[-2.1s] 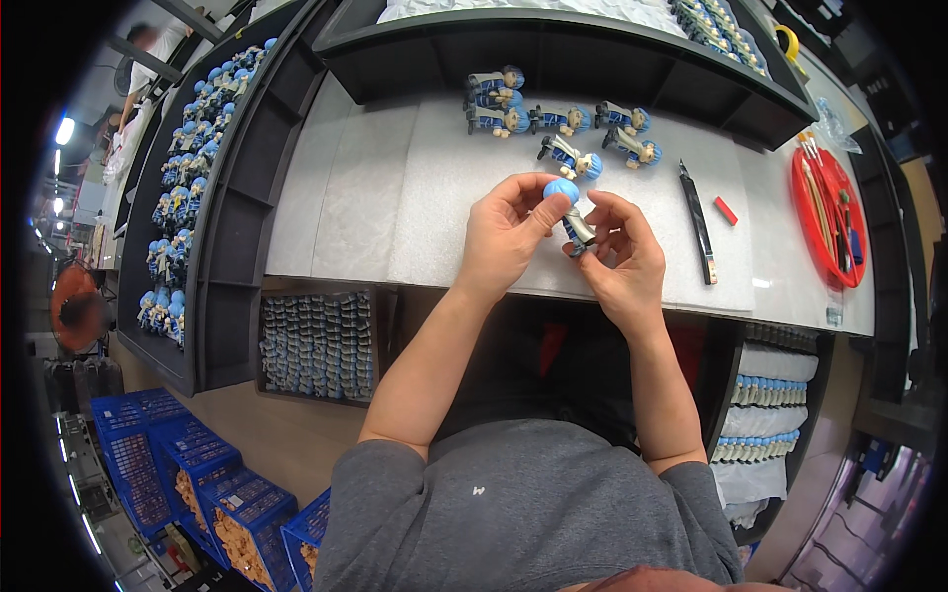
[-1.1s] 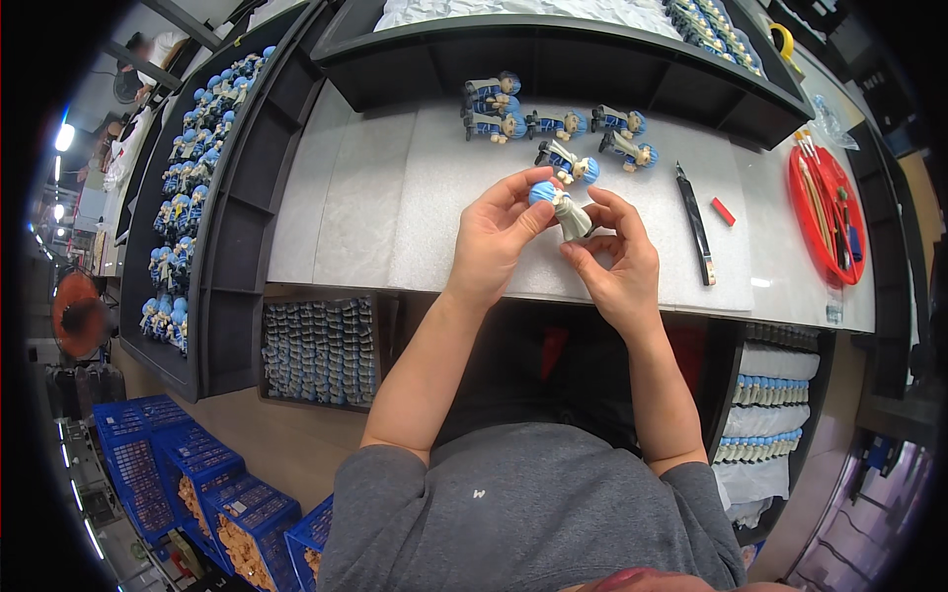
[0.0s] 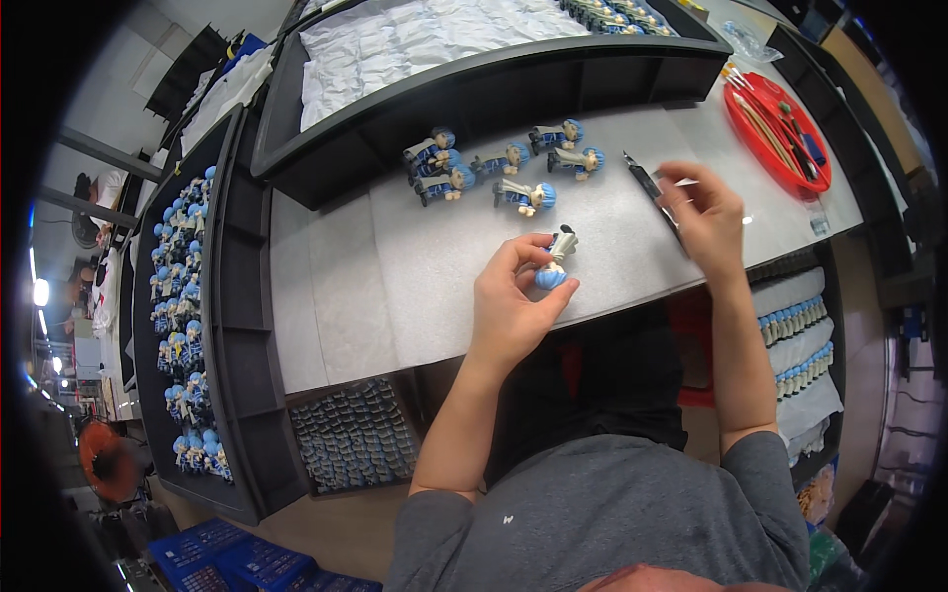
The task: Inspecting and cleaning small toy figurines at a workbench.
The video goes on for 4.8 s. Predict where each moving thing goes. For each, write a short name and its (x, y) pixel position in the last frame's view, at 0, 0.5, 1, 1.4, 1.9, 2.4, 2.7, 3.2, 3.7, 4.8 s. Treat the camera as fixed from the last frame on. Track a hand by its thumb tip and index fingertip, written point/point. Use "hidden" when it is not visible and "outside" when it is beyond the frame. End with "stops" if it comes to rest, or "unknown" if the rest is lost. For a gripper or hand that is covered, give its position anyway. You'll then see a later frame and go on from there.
small red eraser: (635, 204) (571, 237) (549, 244) (550, 235) (555, 226) (554, 221) (548, 231) (543, 239) (545, 241) (559, 221)
right hand: (661, 189)/(659, 175) (571, 239)/(573, 225) (561, 241)/(554, 221) (564, 230)/(556, 209) (566, 221)/(572, 213) (559, 224)/(571, 219) (557, 228)/(569, 223) (555, 227)/(571, 221) (555, 224)/(570, 219) (567, 226)/(583, 218)

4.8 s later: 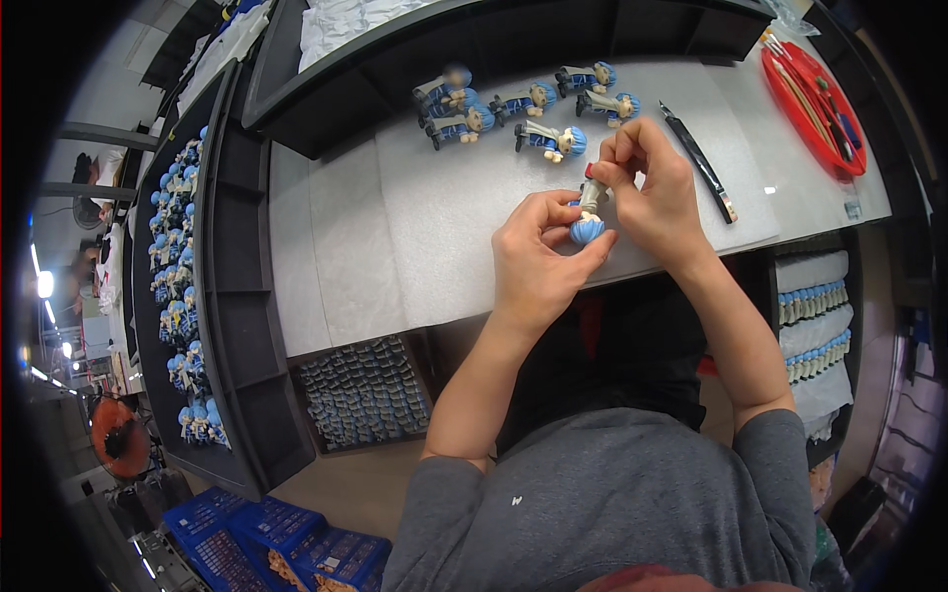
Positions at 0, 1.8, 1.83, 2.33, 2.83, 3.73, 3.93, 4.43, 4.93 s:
small red eraser: (590, 170) (595, 182) (595, 183) (595, 190) (590, 196) (594, 182) (589, 191) (600, 179) (704, 115)
right hand: (599, 176)/(618, 168) (600, 194)/(619, 185) (601, 193)/(620, 185) (605, 186)/(624, 181) (603, 188)/(621, 180) (598, 186)/(621, 182) (601, 184)/(624, 177) (612, 177)/(628, 171) (708, 109)/(724, 108)

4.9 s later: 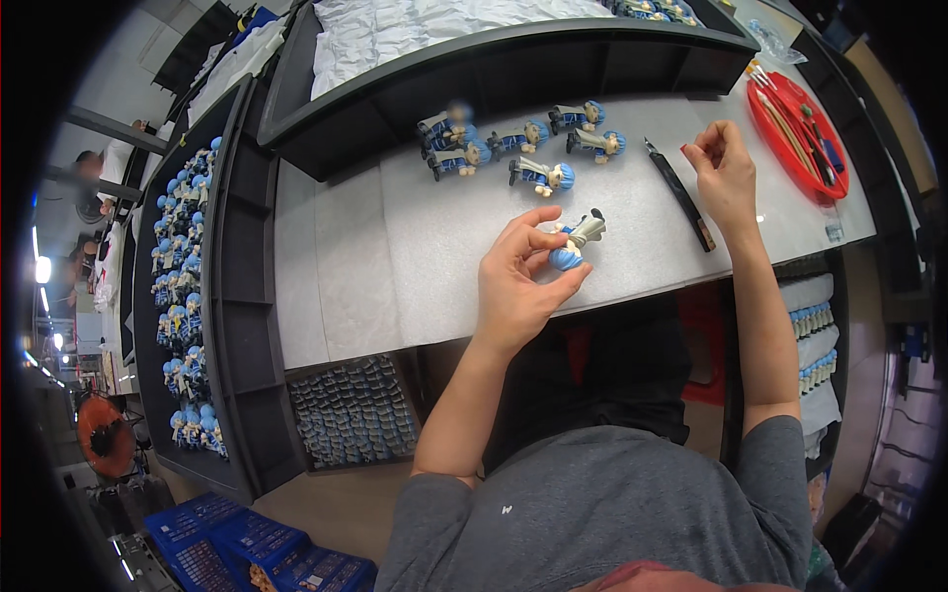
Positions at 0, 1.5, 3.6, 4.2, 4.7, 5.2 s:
blue-haired toy figurine: (576, 243) (576, 240) (565, 247) (836, 443) (812, 378) (816, 404)
small red eraser: (686, 149) (593, 219) (701, 183) stops
folded white tissue liner: (819, 407) (819, 407) (819, 407) (819, 407) (803, 416) (783, 410)
left hand: (585, 268)/(567, 243) (581, 262)/(568, 225) (554, 272)/(532, 222) (503, 224)/(494, 198) (512, 221)/(492, 197) (510, 218)/(491, 197)
right hand: (690, 144)/(705, 142) (599, 221)/(608, 214) (598, 265)/(601, 238) (834, 438)/(831, 439) (810, 375)/(816, 376) (816, 396)/(819, 397)

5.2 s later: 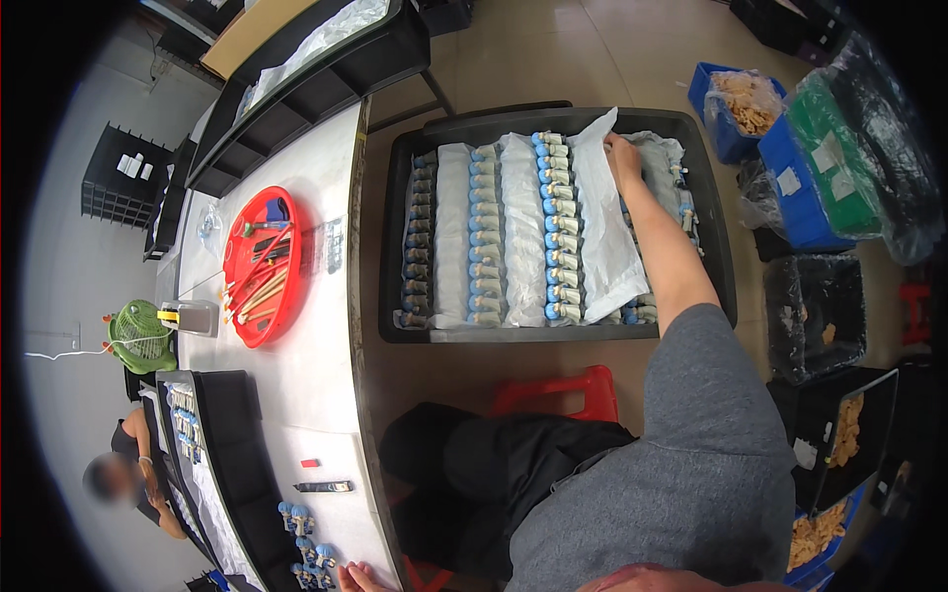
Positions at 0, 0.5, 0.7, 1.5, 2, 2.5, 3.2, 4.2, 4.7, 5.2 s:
folded white tissue liner: (604, 229) (606, 223) (606, 223) (611, 200) stops
large white tissue sheet: hidden hidden hidden (326, 42) (326, 42) (326, 42) (326, 42) (339, 17) (441, 103) (600, 200)
left hand: (352, 570)/(343, 566) (352, 571)/(344, 567) (354, 571)/(346, 567) (361, 564)/(351, 561) (362, 567)/(351, 564) (362, 532)/(393, 461) (347, 513)/(313, 496) (367, 530)/(357, 519) (299, 124)/(373, 99) (558, 112)/(554, 120)
right hand: (602, 146)/(604, 139) (617, 136)/(616, 130) (648, 179)/(631, 181) (646, 277)/(640, 244) (476, 376)/(444, 360) (402, 553)/outside (337, 348)/(313, 335) (228, 3)/outside (455, 122)/(450, 96) (684, 137)/(688, 139)

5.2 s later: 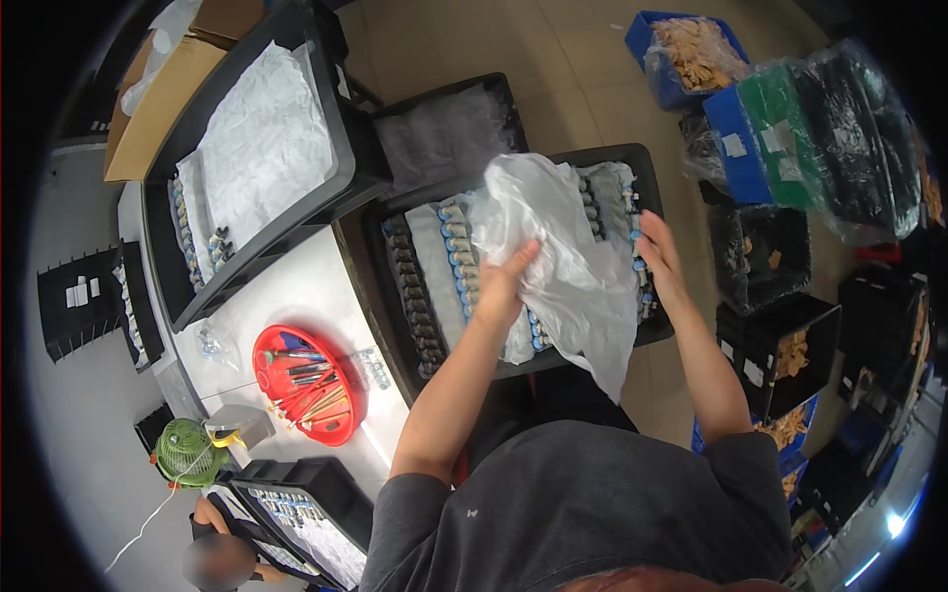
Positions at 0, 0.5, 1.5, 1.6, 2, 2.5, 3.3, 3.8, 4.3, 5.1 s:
large white tissue sheet: (566, 266) (580, 289) (614, 286) (606, 283) (651, 253) (614, 260) (616, 239) (628, 259) (622, 266) (615, 245)
left hand: (537, 245)/(527, 226) (506, 239)/(515, 239) (582, 354)/(579, 328) (575, 351)/(572, 328) (585, 348)/(589, 347) (591, 366)/(589, 356) (599, 197)/(597, 159) (563, 255)/(555, 236) (578, 198)/(564, 186) (597, 262)/(615, 241)
right hand: (641, 238)/(645, 217) (649, 318)/(655, 300) (655, 220)/(640, 240) (646, 226)/(634, 240) (691, 160)/(691, 148) (604, 150)/(593, 130) (667, 188)/(681, 181) (704, 199)/(707, 185) (661, 174)/(672, 162) (682, 333)/(682, 340)

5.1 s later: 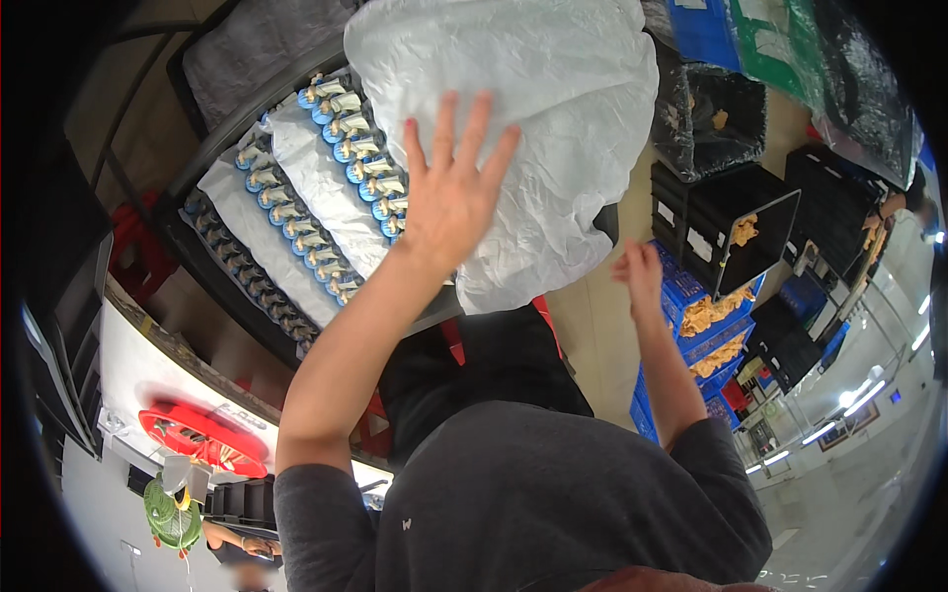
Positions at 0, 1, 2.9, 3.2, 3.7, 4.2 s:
large white tissue sheet: (518, 133) (525, 134) (543, 141) (522, 138) (521, 140) (514, 140)
left hand: (488, 176)/(518, 140) (484, 137)/(480, 82) (468, 90)/(464, 44) (486, 96)/(479, 35) (483, 94)/(469, 26) (526, 241)/(538, 219)
right hand: (627, 241)/(626, 246) (508, 260)/(488, 226) (516, 242)/(513, 238) (549, 59)/(547, 32) (520, 60)/(523, 29) (577, 213)/(563, 204)

